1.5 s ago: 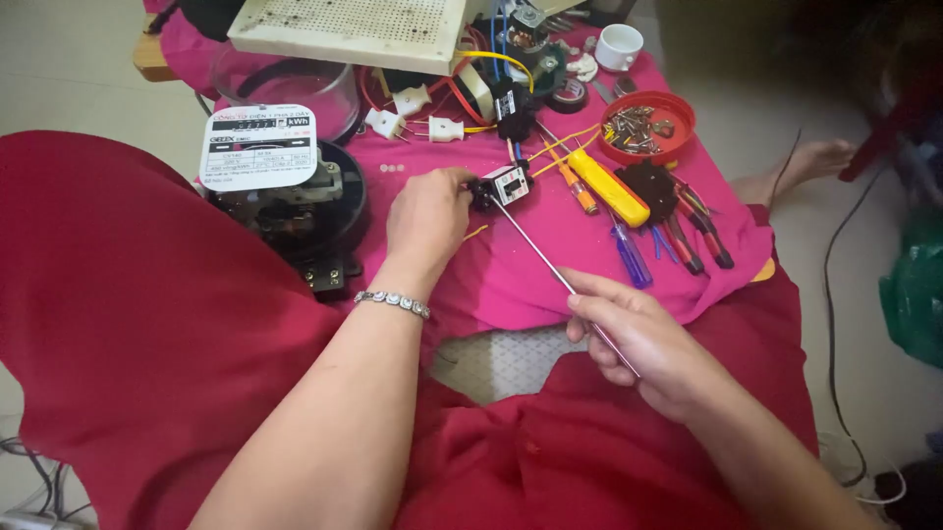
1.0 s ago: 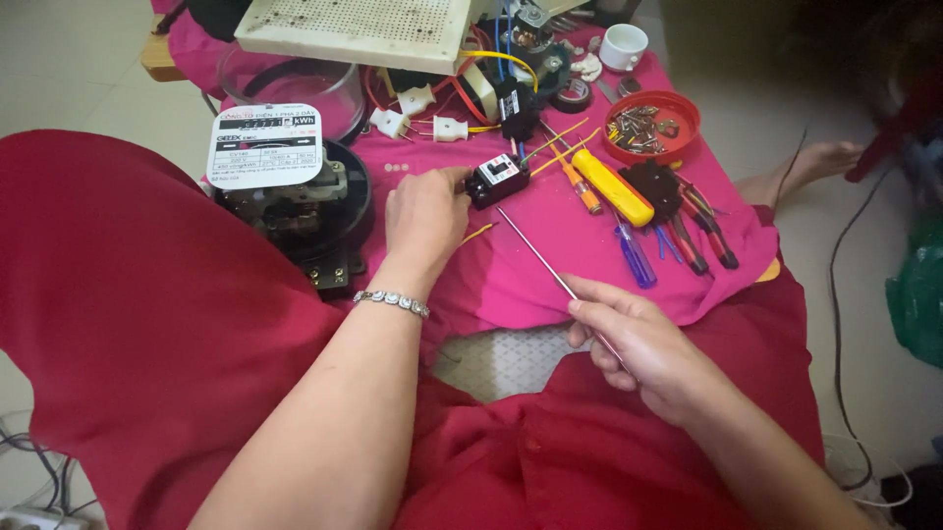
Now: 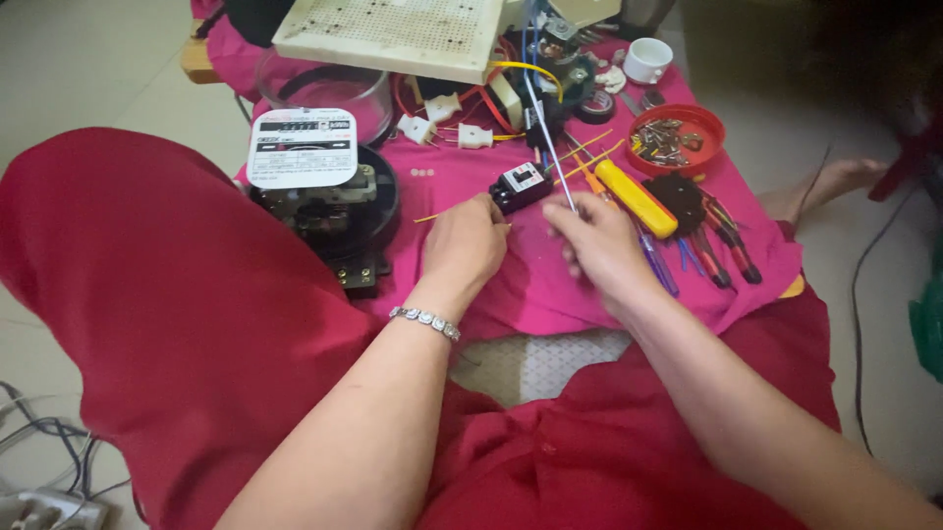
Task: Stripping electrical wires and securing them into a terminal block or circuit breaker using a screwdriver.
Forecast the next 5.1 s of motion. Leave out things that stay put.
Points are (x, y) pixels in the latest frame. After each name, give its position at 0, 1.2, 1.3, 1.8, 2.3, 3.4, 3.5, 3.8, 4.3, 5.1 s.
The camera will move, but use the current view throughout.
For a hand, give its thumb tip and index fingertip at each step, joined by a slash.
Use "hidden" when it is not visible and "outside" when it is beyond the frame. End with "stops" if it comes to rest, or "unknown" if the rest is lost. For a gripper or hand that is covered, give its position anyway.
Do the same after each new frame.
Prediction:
long screwdriver with red handle: (563, 184) (536, 167) (534, 166) (536, 165) (535, 166) (535, 164) (537, 164) (535, 164) (536, 163) (546, 161)
short yellow wire: (507, 225) (496, 227) (497, 226) (499, 227) (488, 228) (491, 220) stops
left hand: (502, 231)/(499, 231) (485, 235)/(501, 226) (483, 235)/(503, 229) (486, 234)/(499, 229) (464, 239)/(474, 239) (469, 230)/(475, 232) (474, 227)/(475, 230) (482, 228)/(475, 230) (472, 224)/(474, 228) (474, 218)/(477, 221)
right hand: (547, 207)/(547, 208) (518, 198)/(526, 175) (516, 198)/(525, 171) (512, 192)/(519, 178) (510, 193)/(519, 180) (513, 194)/(520, 179) (513, 193)/(520, 178) (513, 192)/(520, 180) (513, 192)/(520, 179) (519, 189)/(527, 175)

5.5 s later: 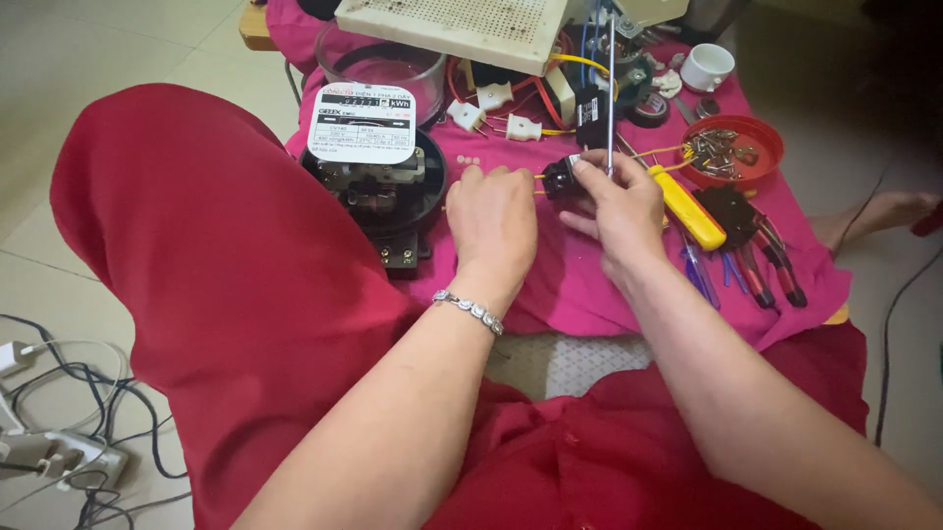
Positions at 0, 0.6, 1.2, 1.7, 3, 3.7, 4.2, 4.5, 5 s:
black circuit breaker with yellow leads: (567, 177) (566, 189) (571, 188) (581, 179) (595, 169) (589, 171) (585, 169) (586, 167) (567, 173)
long screwdriver with red handle: (610, 144) (604, 153) (615, 150) (630, 147) (649, 139) (639, 145) (634, 140) (635, 139) (614, 142)
short yellow wire: (536, 193) (498, 198) (492, 187) (489, 196) (500, 180) (507, 185) (505, 186) (504, 189) (491, 205)
left hand: (517, 186)/(522, 198) (548, 211)/(548, 203) (519, 197)/(525, 201) (518, 209)/(508, 198) (537, 173)/(519, 175) (544, 173)/(527, 180) (541, 172)/(526, 178) (542, 176)/(526, 182) (536, 178)/(532, 186)
right hand: (578, 166)/(584, 156) (572, 176)/(579, 166) (581, 171)/(590, 162) (592, 165)/(601, 157) (612, 151)/(620, 146) (603, 155)/(611, 150) (596, 157)/(605, 147) (594, 158)/(606, 146) (576, 164)/(586, 153)

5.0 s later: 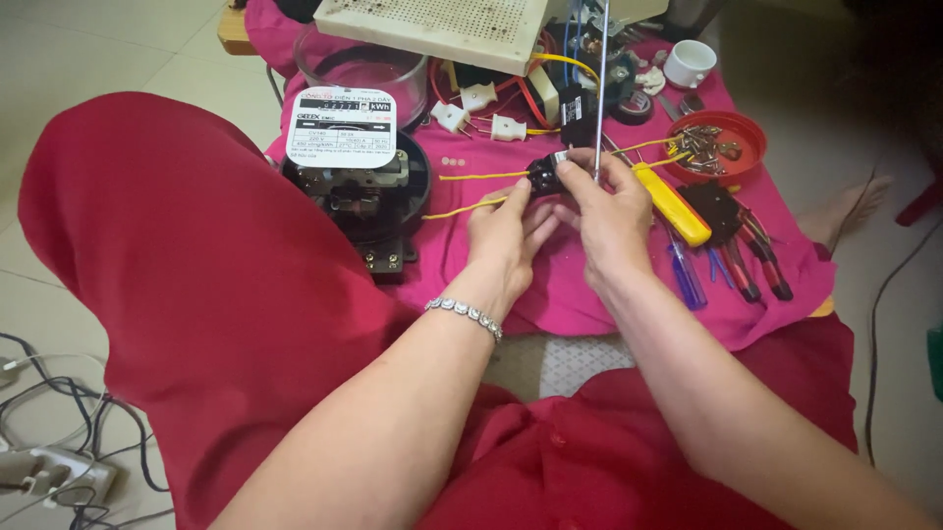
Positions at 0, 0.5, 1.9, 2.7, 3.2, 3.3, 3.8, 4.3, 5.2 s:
black circuit breaker with yellow leads: (553, 174) (551, 165) (559, 177) (560, 179) (560, 177) (560, 177) (563, 177) (565, 175) (605, 178)
long screwdriver with red handle: (598, 141) (594, 132) (636, 290) (653, 286) (649, 282) (649, 284) (632, 283) (638, 267) (689, 212)
short yellow wire: (477, 206) (472, 202) (494, 199) (496, 200) (495, 198) (495, 198) (500, 196) stops
left hand: (522, 179)/(518, 186) (522, 173)/(518, 180) (530, 184)/(524, 169) (533, 183)/(525, 169) (532, 182)/(522, 169) (531, 182)/(522, 168) (535, 180)/(531, 164) (535, 179)/(532, 159) (559, 180)/(561, 174)
right hand: (561, 164)/(571, 152) (556, 163)/(566, 149) (650, 307)/(642, 281) (644, 317)/(642, 272) (665, 287)/(647, 278) (663, 298)/(643, 280) (638, 293)/(628, 305) (641, 270)/(631, 287) (641, 195)/(645, 189)

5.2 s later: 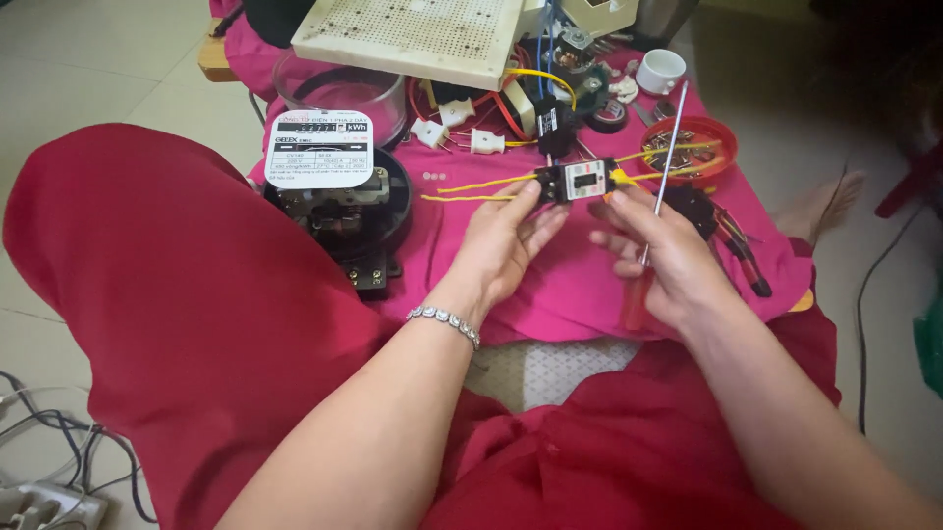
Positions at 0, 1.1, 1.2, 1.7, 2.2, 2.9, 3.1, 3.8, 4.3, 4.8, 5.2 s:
black circuit breaker with yellow leads: (576, 181) (594, 184) (594, 184) (588, 182) (596, 178) (596, 176) (599, 173) (588, 180) (591, 185) (600, 174) (597, 173)
long screwdriver with red handle: (657, 209) (658, 227) (658, 227) (655, 227) (672, 218) (677, 211) (665, 221) (674, 205) (674, 215) (648, 228) (646, 229)
short yellow wire: (479, 197) (488, 179) (489, 179) (485, 177) (490, 178) (490, 169) (497, 156) (480, 167) (487, 166) (502, 147) (499, 148)
left hand: (533, 185)/(536, 179) (519, 166)/(539, 157) (518, 168)/(537, 161) (523, 172)/(520, 179) (526, 172)/(527, 173) (527, 168)/(531, 169) (530, 162)/(534, 156) (523, 171)/(514, 169) (529, 173)/(529, 177) (547, 159)/(546, 164) (536, 154)/(539, 166)
right hand: (610, 194)/(615, 189) (637, 185)/(626, 197) (636, 182)/(626, 195) (630, 183)/(621, 195) (632, 181)/(639, 182) (635, 178)/(644, 180) (644, 177)/(634, 192) (622, 188)/(637, 185) (626, 187)/(636, 189) (643, 181)/(618, 199) (643, 179)/(613, 194)

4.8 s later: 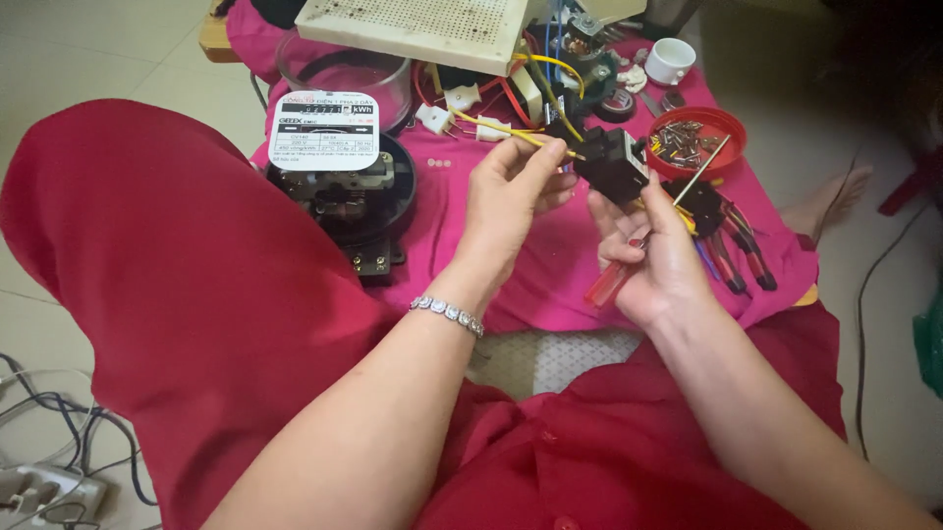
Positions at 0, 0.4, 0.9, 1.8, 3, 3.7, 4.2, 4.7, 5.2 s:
black circuit breaker with yellow leads: (611, 162) (609, 161) (614, 158) (655, 127) (582, 176) (566, 186) (585, 161) (567, 184) (507, 165)
long screwdriver with red handle: (659, 219) (655, 220) (655, 219) (652, 222) hidden hidden (684, 182) (626, 198) (545, 237)
short yellow wire: (513, 132) (509, 133) (493, 137) (489, 133) (452, 174) (480, 182) (515, 187) (484, 186) (444, 188)
left hand: (559, 145)/(557, 150) (547, 140)/(549, 153) (532, 136)/(534, 137) (531, 132)/(537, 147) (480, 181)/(489, 173) (523, 197)/(528, 195) (526, 152)/(565, 193) (548, 151)/(566, 169) (479, 131)/(509, 173)
right hand: (655, 170)/(629, 188) (656, 168)/(624, 184) (660, 165)/(628, 182) (695, 148)/(649, 169) (600, 207)/(597, 166) (579, 222)/(574, 182) (620, 166)/(641, 169) (599, 183)/(598, 177) (620, 217)/(612, 200)

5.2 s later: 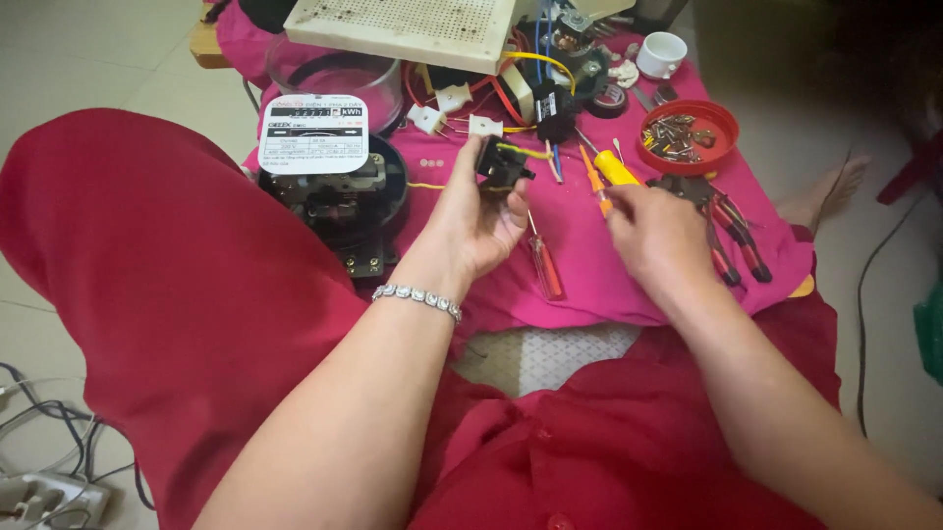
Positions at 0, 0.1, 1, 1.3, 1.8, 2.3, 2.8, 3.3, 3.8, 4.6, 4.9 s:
short yellow wire: (438, 187) (437, 186) (441, 171) (441, 172) (445, 164) (441, 164) (442, 159) (444, 159) (445, 167) (449, 155) (421, 169)
orange tester screwdriver: (595, 180) (601, 180) (590, 234) (579, 231) (586, 232) (589, 233) (589, 234) (597, 222) (590, 230) (593, 235) (605, 219)
left hand: (472, 129)/(503, 171) (471, 129)/(502, 169) (476, 119)/(503, 160) (479, 126)/(506, 167) (490, 134)/(510, 178) (478, 130)/(517, 179) (492, 133)/(504, 183) (493, 135)/(505, 179) (489, 138)/(517, 190) (499, 140)/(498, 189) (464, 133)/(502, 172)
right hand: (615, 213)/(608, 197) (599, 226)/(600, 205) (606, 260)/(596, 246) (596, 255)/(587, 240) (599, 260)/(598, 235) (601, 263)/(599, 212) (606, 262)/(595, 216) (613, 251)/(605, 209) (606, 253)/(596, 213) (603, 259)/(596, 219) (627, 254)/(621, 204)

